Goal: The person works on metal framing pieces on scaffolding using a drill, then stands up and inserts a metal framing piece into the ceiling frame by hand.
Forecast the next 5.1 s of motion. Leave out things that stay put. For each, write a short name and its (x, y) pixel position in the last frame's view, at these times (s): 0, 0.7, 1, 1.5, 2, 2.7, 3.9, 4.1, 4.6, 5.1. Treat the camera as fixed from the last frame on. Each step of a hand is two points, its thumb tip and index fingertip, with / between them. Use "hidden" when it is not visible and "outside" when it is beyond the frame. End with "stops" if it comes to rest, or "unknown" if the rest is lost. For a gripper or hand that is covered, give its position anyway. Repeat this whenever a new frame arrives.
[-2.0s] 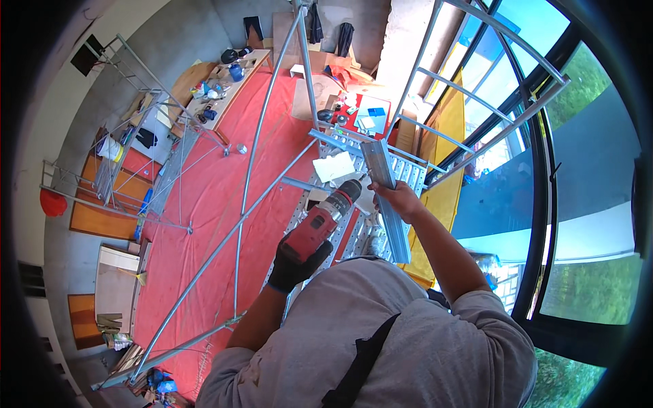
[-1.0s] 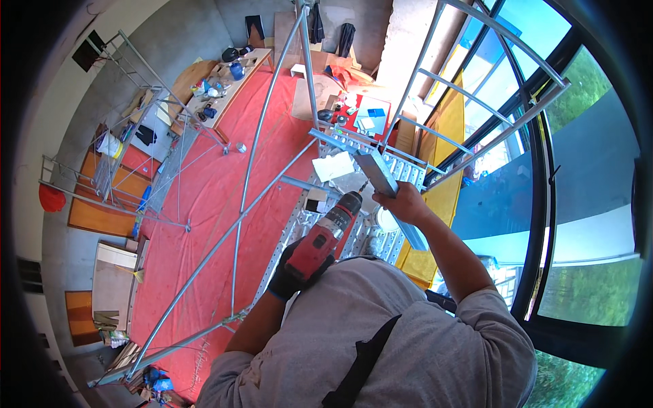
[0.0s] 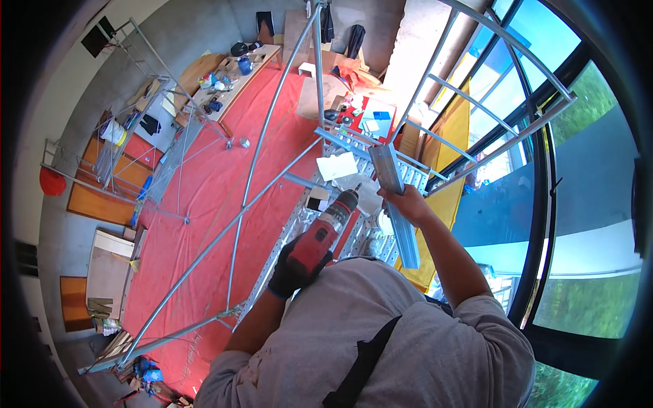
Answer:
red cordless drill: (321, 234) (286, 230) (285, 237) (293, 247) (301, 245) (302, 237) (302, 234) (302, 234) (296, 234) (295, 246)
short metal framing channel: (396, 202) (399, 209) (409, 220) (412, 269) (438, 300) hidden (409, 274) (415, 275) (422, 268) (424, 266)
left hand: (330, 254)/(323, 234) (297, 236)/(291, 227) (296, 241)/(293, 237) (303, 251)/(301, 255) (311, 244)/(312, 247) (303, 235)/(306, 238) (316, 240)/(315, 249) (312, 240)/(311, 246) (304, 240)/(305, 241) (297, 254)/(298, 257)
right hand: (380, 191)/(385, 198) (382, 200)/(389, 202) (396, 211)/(402, 214) (405, 275)/(415, 272) (430, 303)/(440, 302) (434, 303)/(442, 302) (407, 278)/(410, 271) (413, 279)/(418, 271) (420, 274)/(423, 265) (420, 272)/(423, 263)

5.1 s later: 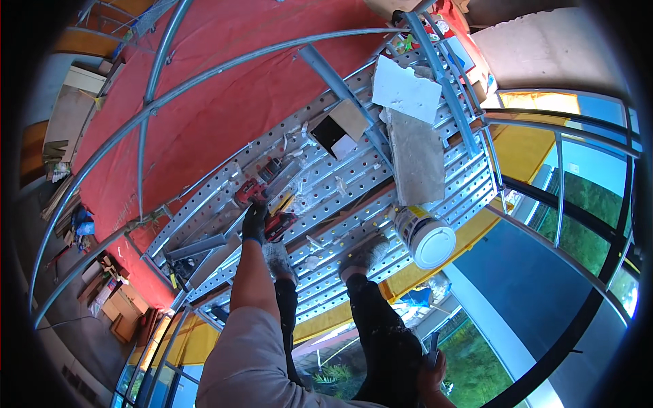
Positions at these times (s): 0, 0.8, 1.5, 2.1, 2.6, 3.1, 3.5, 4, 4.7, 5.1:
red cordless drill: (259, 190) (260, 215) (260, 215) (260, 215) hidden hidden hidden hidden hidden hidden
short metal framing channel: (433, 354) (411, 367) hidden hidden hidden hidden hidden hidden hidden hidden
left hand: (259, 201)/(259, 202) (304, 330)/(298, 301) outside unknown
right hand: (423, 358)/(434, 349) (407, 366)/(415, 352) unknown

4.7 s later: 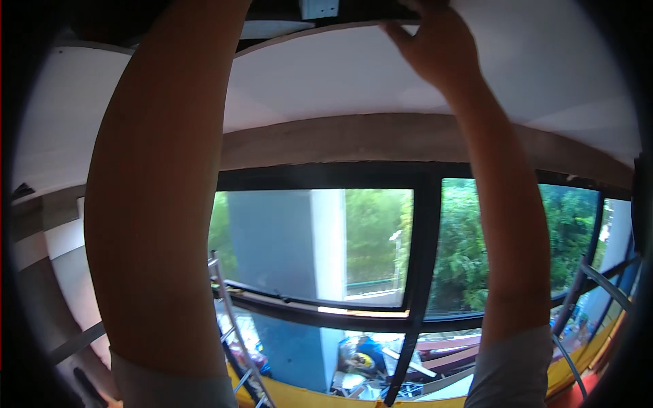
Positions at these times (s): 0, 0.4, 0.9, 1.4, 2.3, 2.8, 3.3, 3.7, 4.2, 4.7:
short metal framing channel: (320, 7) outside outside outside outside outside (362, 13) (383, 12) outside outside
right hand: (389, 22)/(412, 1) (365, 19)/(386, 10) (339, 14)/(363, 2) (333, 10)/outside (327, 17)/(346, 4) (317, 37)/(328, 30) (322, 57)/(327, 52) (398, 33)/(405, 20) outside outside

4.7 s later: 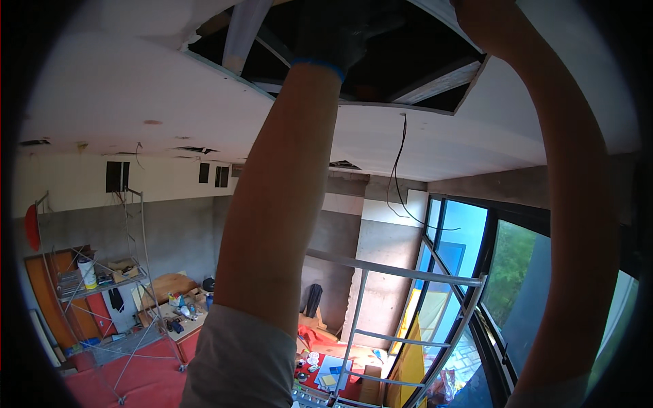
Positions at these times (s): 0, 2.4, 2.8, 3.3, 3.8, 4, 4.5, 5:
short metal framing channel: (439, 12) outside outside (451, 23) outside (455, 3) (460, 3) (493, 21)
left hand: outside (439, 73)/(446, 83) (434, 79)/(440, 88) (445, 64)/(441, 64) (461, 20)/(459, 10) (450, 21)/(455, 12) (460, 22)/(461, 13) (472, 21)/(477, 12)
right hand: (462, 3)/outside outside outside outside (473, 26)/(466, 1) (521, 35)/(512, 3) (516, 36)/(528, 12) (462, 19)/outside

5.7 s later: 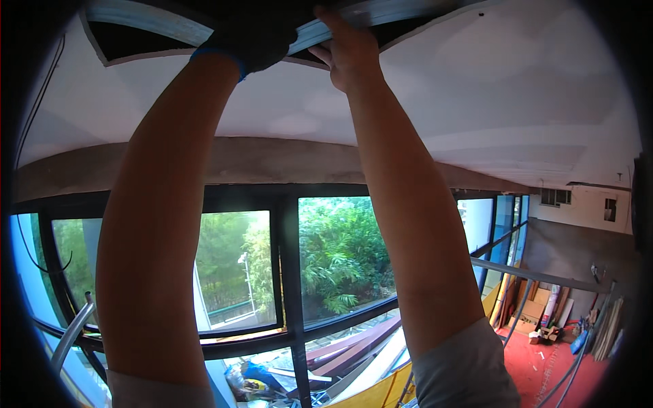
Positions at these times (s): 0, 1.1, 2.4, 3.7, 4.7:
short metal framing channel: (342, 22) (363, 19) (369, 28) (330, 36) (324, 31)
left hand: (297, 28)/(306, 12) (290, 31)/(293, 21) (301, 31)/(296, 28) (288, 17)/(282, 12) (233, 17)/(233, 14)
right hand: (320, 7)/(341, 14) (421, 53)/(440, 36) (422, 56)/(445, 44) (387, 27)/(393, 9) (392, 17)/(401, 7)

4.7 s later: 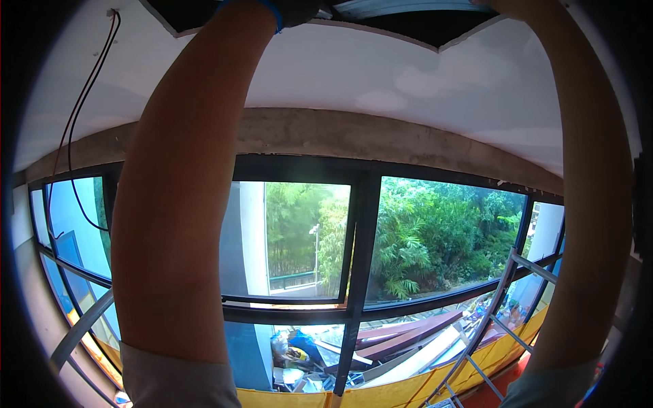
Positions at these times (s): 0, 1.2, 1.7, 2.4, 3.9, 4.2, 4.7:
short metal framing channel: (413, 6) (406, 10) (403, 11) (404, 10) (442, 5) stops
left hand: outside outside outside outside (389, 12)/outside stops
right hand: outside (463, 9)/outside (458, 7)/outside (457, 8)/outside (501, 10)/(512, 18) (494, 16)/(505, 15) (498, 18)/(505, 14)

